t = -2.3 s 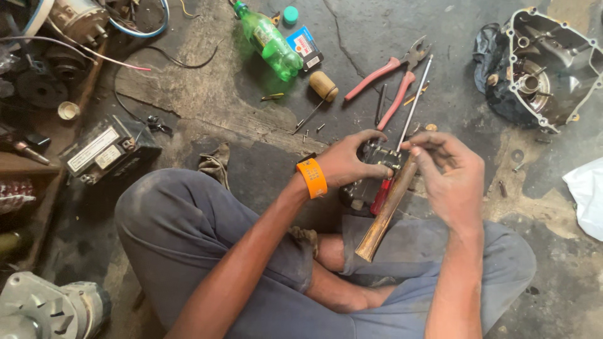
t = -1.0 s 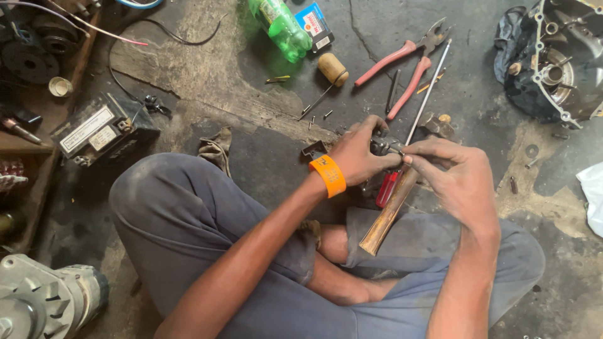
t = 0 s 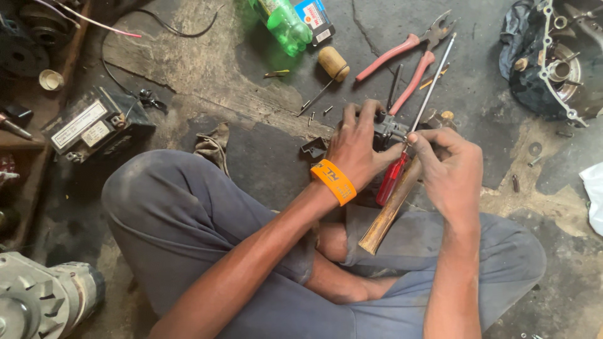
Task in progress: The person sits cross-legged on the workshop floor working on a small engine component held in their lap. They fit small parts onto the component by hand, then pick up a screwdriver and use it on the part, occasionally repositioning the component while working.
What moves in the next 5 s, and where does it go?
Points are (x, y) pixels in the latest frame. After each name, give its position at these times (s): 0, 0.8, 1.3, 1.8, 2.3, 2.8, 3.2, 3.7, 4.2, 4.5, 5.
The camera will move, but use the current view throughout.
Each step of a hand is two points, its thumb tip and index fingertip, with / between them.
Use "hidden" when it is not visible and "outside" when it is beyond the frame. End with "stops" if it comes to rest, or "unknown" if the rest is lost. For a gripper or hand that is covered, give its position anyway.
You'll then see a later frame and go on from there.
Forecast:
small grey and black starter motor assembly: (384, 133) (386, 131) (386, 130) (393, 129) (361, 51) (383, 123) (370, 151) (371, 157) stops
small silver screw: (328, 110) (328, 110) (328, 110) (328, 110) (355, 113) (394, 118) (436, 123) (417, 127) (415, 129) stops
left hand: (404, 147)/(381, 107) (404, 147)/(381, 104) (406, 146)/(383, 105) (412, 146)/(388, 99) (365, 42)/(357, 34) (381, 86)/(399, 84) (383, 116)/(393, 126) (389, 126)/(391, 124) (391, 125)/(391, 122) (393, 125)/(392, 125) (395, 126)/(396, 127)
right hand: (415, 137)/(414, 138) (412, 140)/(413, 137) (413, 135)/(413, 139) (420, 137)/(419, 142) (369, 119)/(375, 100) (410, 136)/(410, 118) (432, 127)/(430, 115) (410, 130)/(412, 122) (414, 134)/(416, 122) (413, 135)/(414, 125) (412, 135)/(416, 128)

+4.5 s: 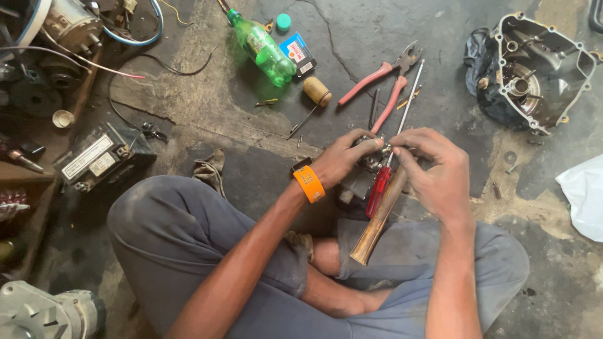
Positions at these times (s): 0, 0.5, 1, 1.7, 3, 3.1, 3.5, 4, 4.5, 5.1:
small grey and black starter motor assembly: (363, 172) (363, 175) (369, 177) (382, 186) (389, 196) (393, 203) (400, 211) (397, 211) (396, 207) (399, 205)
small silver screw: (389, 146) (389, 148) (392, 150) (399, 160) (405, 166) (408, 172) (413, 183) (411, 180) stops
left hand: (378, 143)/(379, 143) (380, 144)/(382, 145) (386, 145)/(386, 150) (394, 154)/(393, 162) (395, 159)/(396, 176) (402, 166)/(402, 179) (407, 178)/(394, 171) (403, 175)/(406, 186) (396, 170)/(407, 177) (399, 166)/(407, 169)
right hand: (396, 151)/(396, 142) (395, 151)/(398, 145) (402, 154)/(396, 144) (411, 163)/(404, 152) (416, 170)/(409, 163) (421, 176)/(415, 169) (428, 186)/(423, 180) (423, 184)/(417, 176) (423, 183)/(420, 177) (426, 180)/(421, 172)

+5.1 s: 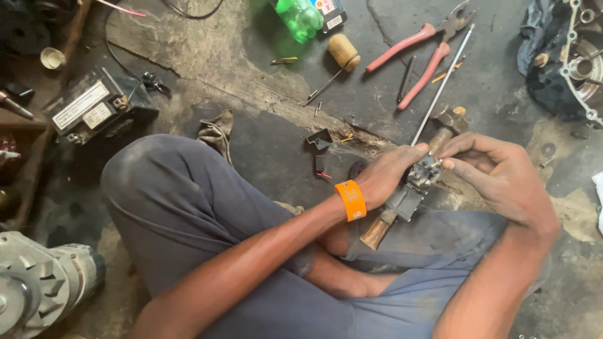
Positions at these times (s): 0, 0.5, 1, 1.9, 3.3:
small grey and black starter motor assembly: (414, 188) (412, 184) (415, 171) (397, 26) (372, 103)
small silver screw: (439, 162) (436, 159) (437, 149) hidden hidden
small silver screw: (318, 108) (318, 108) (318, 108) hidden (418, 111)
left hand: (421, 147)/(427, 150) (420, 143)/(427, 152) (420, 131)/(419, 145) outside (377, 76)/(369, 79)
right hand: (448, 165)/(444, 156) (446, 162)/(442, 155) (444, 149)/(444, 143) (347, 74)/(346, 62) (423, 117)/(432, 104)

